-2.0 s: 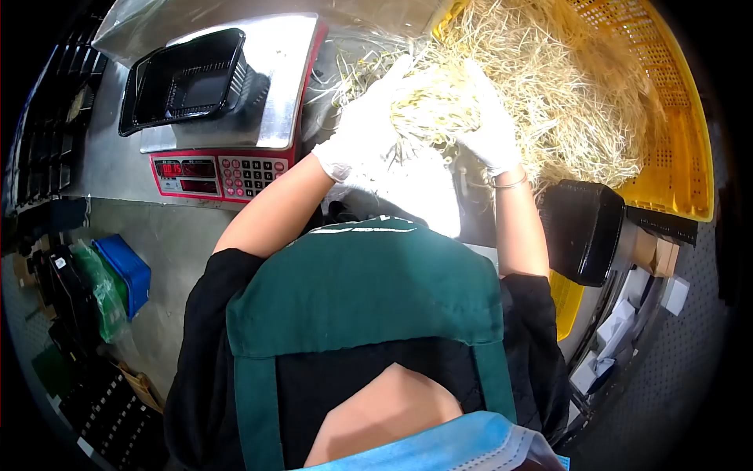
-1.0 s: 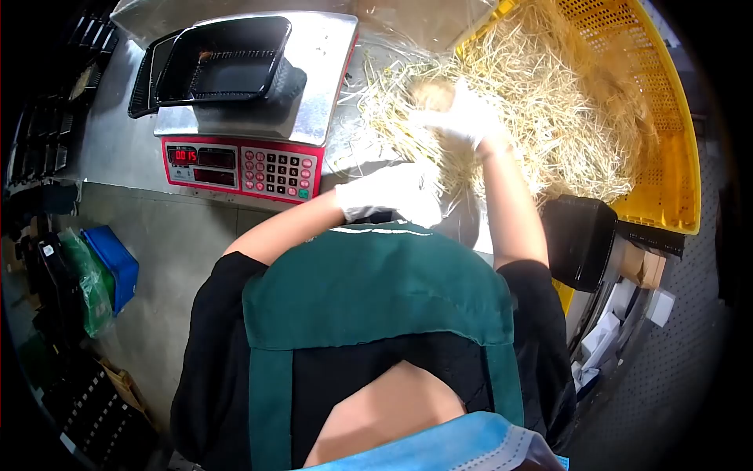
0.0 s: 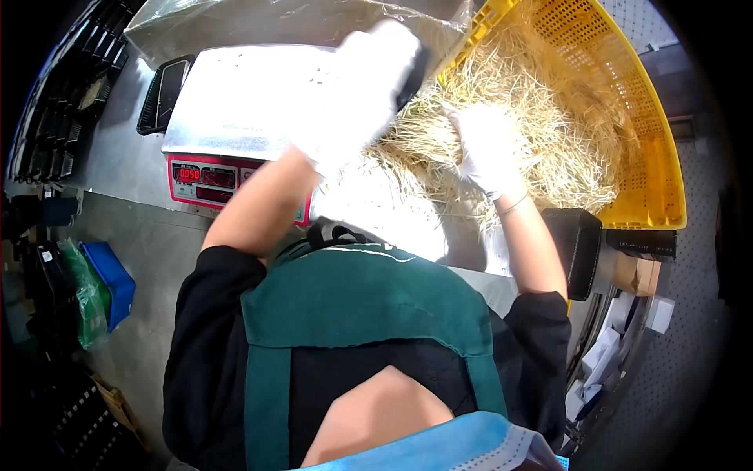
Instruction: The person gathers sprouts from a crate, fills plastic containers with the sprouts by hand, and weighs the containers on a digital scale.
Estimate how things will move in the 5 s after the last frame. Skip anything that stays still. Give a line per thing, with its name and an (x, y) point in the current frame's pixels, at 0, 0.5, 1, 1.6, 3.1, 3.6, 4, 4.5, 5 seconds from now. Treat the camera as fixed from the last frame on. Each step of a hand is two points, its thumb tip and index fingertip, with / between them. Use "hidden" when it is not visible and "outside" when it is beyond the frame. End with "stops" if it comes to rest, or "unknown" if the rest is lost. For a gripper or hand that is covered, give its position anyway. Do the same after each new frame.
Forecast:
black plastic tray: (402, 73) (283, 101) (266, 108) (270, 111) (260, 105) (258, 109) stops
clear plastic lid: hidden hidden hidden hidden hidden hidden (216, 34) (260, 108) (263, 108)
bunch of pale sprouts: (438, 135) (271, 83) (304, 103) (304, 110) (271, 107) (256, 108) stops
left hand: (380, 82)/(408, 43) (255, 108)/(250, 85) (276, 128)/(269, 55) (274, 125)/(276, 71) (236, 121)/(239, 59) (145, 130)/(140, 103) (104, 64)/(147, 29) (217, 69)/(218, 54) (228, 75)/(226, 61)
right hand: (450, 147)/(450, 112) (231, 99)/(251, 67) (295, 125)/(297, 70) (367, 92)/(365, 69) outside outside (264, 117)/(260, 46) (315, 63)/(323, 63) (319, 73)/(317, 78)

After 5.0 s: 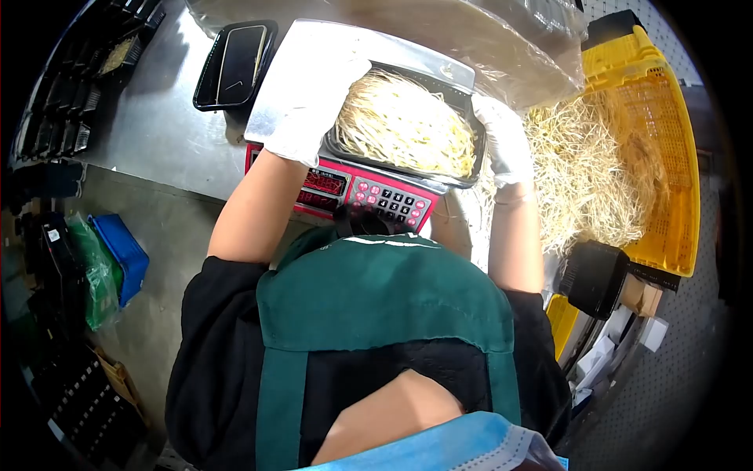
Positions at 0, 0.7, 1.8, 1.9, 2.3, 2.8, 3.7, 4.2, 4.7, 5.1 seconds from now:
black plastic tray: (406, 126) (372, 127) (403, 111) (403, 109) (400, 114) (152, 114) hidden hidden hidden hidden
black plastic tray: hidden hidden hidden hidden (592, 272) (390, 103) (362, 84) stops
clear plastic lid: (406, 121) (372, 122) (403, 106) (403, 104) (403, 106) (149, 112) hidden hidden hidden hidden
bunch of pale sprouts: (405, 124) (370, 127) (402, 109) (402, 106) (401, 108) (147, 114) hidden hidden hidden hidden
left hand: (363, 66)/(356, 46) (302, 137)/(305, 148) (404, 135)/(421, 147) (396, 157)/(410, 174) (453, 177)/(451, 197) (156, 135)/(166, 126) (155, 72)/(160, 61) (478, 188)/(470, 173) (481, 215)/(488, 176) (494, 211)/(505, 181)
right hand: (472, 102)/(461, 102) (421, 178)/(411, 186) (577, 139)/(600, 115) (623, 230)/(650, 236) (603, 285)/(610, 287) (414, 164)/(388, 138) (471, 195)/(515, 197) (583, 151)/(622, 144) (594, 89)/(617, 69) (616, 119)/(623, 111)

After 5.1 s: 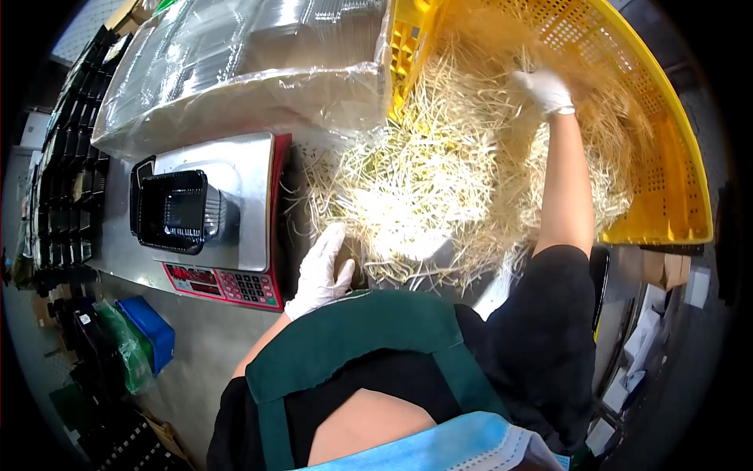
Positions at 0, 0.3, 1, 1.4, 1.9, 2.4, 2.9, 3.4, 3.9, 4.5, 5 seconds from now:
bunch of pale sprouts: hidden hidden (401, 238) (418, 219) (435, 206) (392, 221) (411, 219) (449, 195) (379, 226) (368, 221) (366, 214)
left hand: (348, 262)/(342, 228) (325, 269)/(328, 248) (378, 226)/(390, 192) (358, 229)/(362, 191) (354, 217)/(363, 193) (367, 262)/(379, 228) (383, 210)/(394, 175) (358, 246)/(370, 232) (362, 240)/(353, 202) (322, 289)/(313, 248) (140, 216)/(147, 205)
right hand: (504, 63)/(518, 46) (399, 221)/(397, 177) (420, 254)/(430, 198) (488, 241)/(493, 180) (495, 202)/(492, 154) (377, 253)/(391, 189) (414, 235)/(421, 191) (477, 213)/(482, 178) (367, 265)/(364, 199) (372, 245)/(397, 190) (377, 246)/(394, 196)

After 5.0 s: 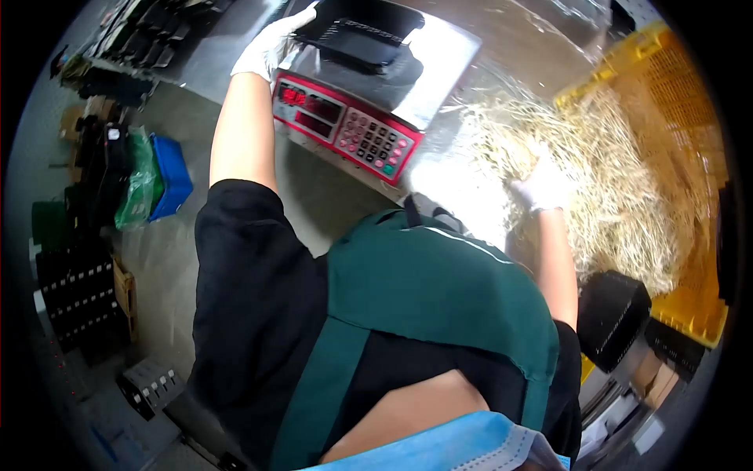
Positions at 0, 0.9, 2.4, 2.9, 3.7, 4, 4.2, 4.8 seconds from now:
black plastic tray: (359, 32) (401, 61) (387, 51) (384, 64) (386, 55) (393, 66) stops
clear plastic lid: hidden hidden hidden hidden hidden outside (330, 12) (397, 70)
bunch of pale sprouts: (515, 153) (379, 35) (387, 50) (396, 63) (381, 47) (385, 59) (385, 59) (401, 75)
left hand: (312, 13)/(315, 14) (381, 55)/(380, 46) (329, 17)/outside (402, 83)/(418, 35) (341, 39)/outside outside outside (364, 19)/(370, 14)
right hand: (508, 184)/(539, 155) (372, 59)/(390, 26) (454, 168)/(482, 134) (409, 60)/(425, 36) outside outside (378, 45)/(383, 1) (465, 54)/(456, 55)

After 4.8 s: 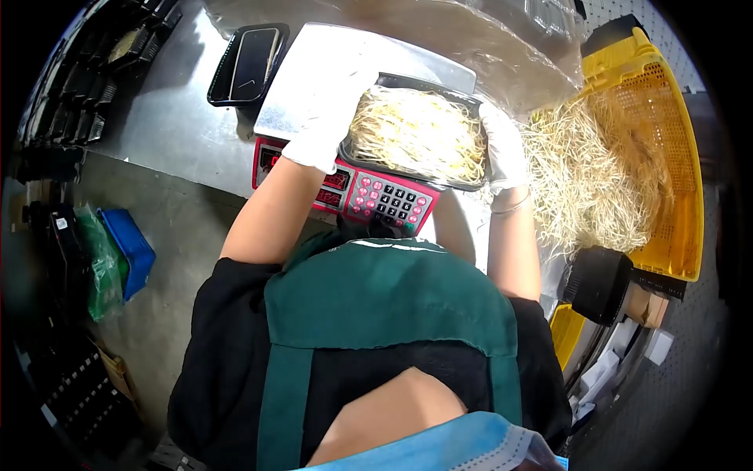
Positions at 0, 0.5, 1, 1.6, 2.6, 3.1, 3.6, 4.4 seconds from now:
black plastic tray: (414, 133) (385, 103) (379, 118) (198, 94) hidden hidden hidden hidden
black plastic tray: hidden hidden hidden hidden (603, 272) (608, 283) (523, 168) (418, 100)
clear plastic lid: (414, 130) (386, 103) (380, 114) (195, 93) hidden hidden hidden hidden
bunch of pale sprouts: (415, 132) (387, 107) (381, 118) (204, 98) hidden hidden hidden hidden
left hand: (374, 70)/(373, 59) (366, 55)/(364, 13) (308, 40)/(314, 26) (156, 136)/(161, 131) (258, 62)/(261, 36) (531, 238)/(549, 206) (533, 165)/(507, 129) (532, 189)/(542, 159)
right hand: (481, 106)/(468, 104) (420, 97)/(448, 56) (427, 115)/(443, 92) (458, 119)/(465, 104) (563, 269)/(584, 268) (608, 284)/(610, 291) (573, 218)/(595, 183) (569, 195)/(575, 179)

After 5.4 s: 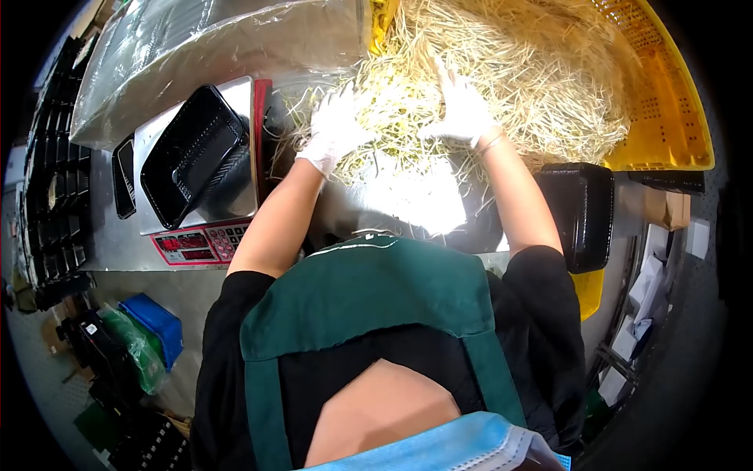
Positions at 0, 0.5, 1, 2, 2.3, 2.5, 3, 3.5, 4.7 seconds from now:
black plastic tray: (194, 155) (194, 155) (194, 155) (194, 155) (194, 155) (194, 155) (194, 155) (194, 155) (207, 109)
bunch of pale sprouts: (398, 118) (437, 119) (407, 109) (395, 172) (408, 159) (399, 172) (421, 143) (394, 168) (387, 152)
left hand: (375, 124)/(367, 88) (414, 112)/(408, 61) (347, 136)/(345, 111) (377, 189)/(381, 148) (402, 163)/(406, 127) (393, 163)/(391, 128) (368, 160)/(370, 145) (369, 208)/(354, 150) (186, 171)/(156, 133)
right hand: (422, 128)/(439, 59) (475, 165)/(503, 92) (466, 110)/(466, 67) (386, 156)/(393, 117) (414, 160)/(428, 119) (405, 172)/(420, 124) (500, 126)/(476, 95) (412, 132)/(431, 82) (400, 170)/(398, 112)

